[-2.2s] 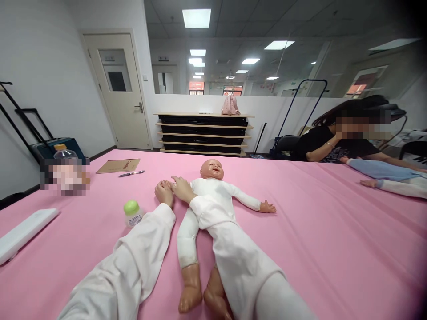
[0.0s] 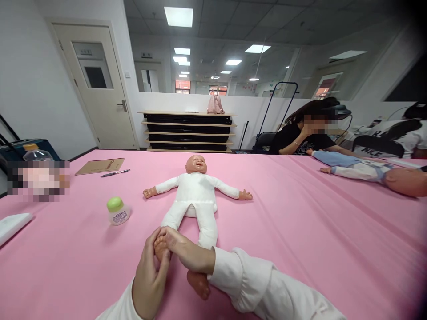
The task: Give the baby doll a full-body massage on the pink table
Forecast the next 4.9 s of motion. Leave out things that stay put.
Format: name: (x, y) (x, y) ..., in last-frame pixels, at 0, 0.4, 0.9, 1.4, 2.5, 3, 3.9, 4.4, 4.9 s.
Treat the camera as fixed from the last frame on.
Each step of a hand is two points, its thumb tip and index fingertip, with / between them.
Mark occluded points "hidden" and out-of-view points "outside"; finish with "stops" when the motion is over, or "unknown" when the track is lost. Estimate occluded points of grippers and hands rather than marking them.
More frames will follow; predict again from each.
left hand: (167, 248)/(159, 228) (149, 241)/(158, 228) (181, 263)/(176, 236) (215, 271)/(218, 231) (233, 229)/(241, 230) (230, 224)/(237, 230) (245, 249)/(244, 240) (249, 274)/(236, 276) (214, 230)/(214, 222)
right hand: (165, 236)/(158, 243) (153, 255)/(153, 248) (177, 261)/(180, 227) (208, 283)/(210, 275) (237, 235)/(237, 221) (231, 240)/(236, 222) (246, 237)/(241, 240) (242, 243)/(245, 238) (236, 243)/(237, 234)

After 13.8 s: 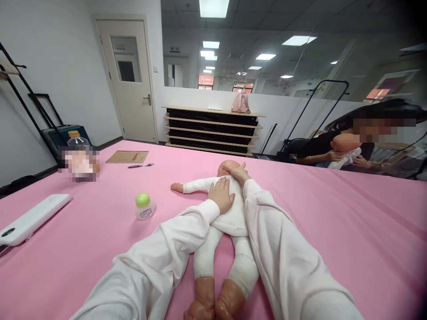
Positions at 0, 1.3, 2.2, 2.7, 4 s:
small bottle with green cap: (144, 206) (144, 206) (157, 207) (205, 238) (163, 200)
left hand: (234, 193)/(229, 179) (238, 197)/(233, 183) (162, 208)/(154, 190) (207, 241)/(226, 243) (269, 318)/(282, 254)

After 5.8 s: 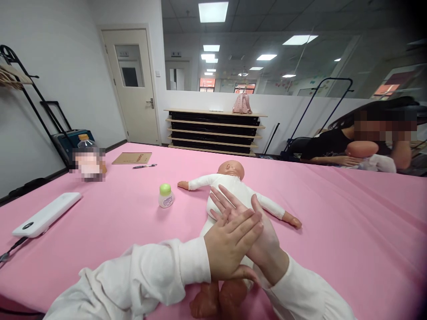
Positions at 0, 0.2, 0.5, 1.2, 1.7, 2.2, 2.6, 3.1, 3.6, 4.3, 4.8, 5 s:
left hand: (261, 284)/(262, 223) (250, 254)/(255, 208) (217, 187)/(216, 168) (220, 207)/(220, 193) (235, 188)/(238, 188) (237, 196)/(238, 185) (224, 191)/(220, 181) (232, 199)/(238, 189) (230, 190)/(233, 185) (234, 184)/(236, 175) (228, 185)/(223, 174) (231, 189)/(236, 182)

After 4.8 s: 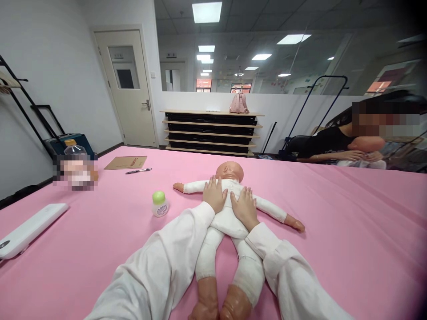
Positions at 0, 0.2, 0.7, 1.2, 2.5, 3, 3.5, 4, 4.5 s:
left hand: (227, 189)/(221, 177) (230, 194)/(236, 186) (230, 192)/(226, 179) (230, 195)/(239, 185) (209, 186)/(210, 180) (200, 181)/(199, 172) (203, 184)/(202, 183) (210, 185)/(212, 175) (203, 184)/(203, 179)
right hand: (233, 193)/(245, 187) (232, 193)/(234, 182) (234, 192)/(245, 186) (231, 194)/(228, 183) (248, 197)/(244, 188) (257, 194)/(262, 183) (250, 198)/(249, 194) (244, 196)/(242, 183) (254, 197)/(250, 192)

